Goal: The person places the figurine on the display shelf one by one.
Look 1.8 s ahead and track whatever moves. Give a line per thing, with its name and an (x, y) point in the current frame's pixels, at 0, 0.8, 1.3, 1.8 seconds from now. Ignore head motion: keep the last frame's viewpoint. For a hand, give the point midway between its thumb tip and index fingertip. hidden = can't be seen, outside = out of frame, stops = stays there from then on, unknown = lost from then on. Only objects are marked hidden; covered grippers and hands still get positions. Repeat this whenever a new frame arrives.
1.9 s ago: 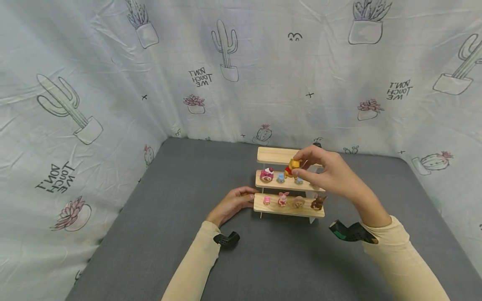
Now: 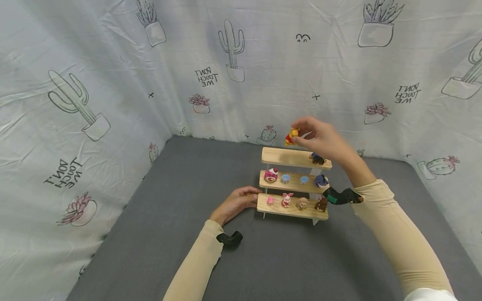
yellow and red Winnie the Pooh figurine: (291, 137) (284, 150) stops
right hand: (292, 133) (283, 147) stops

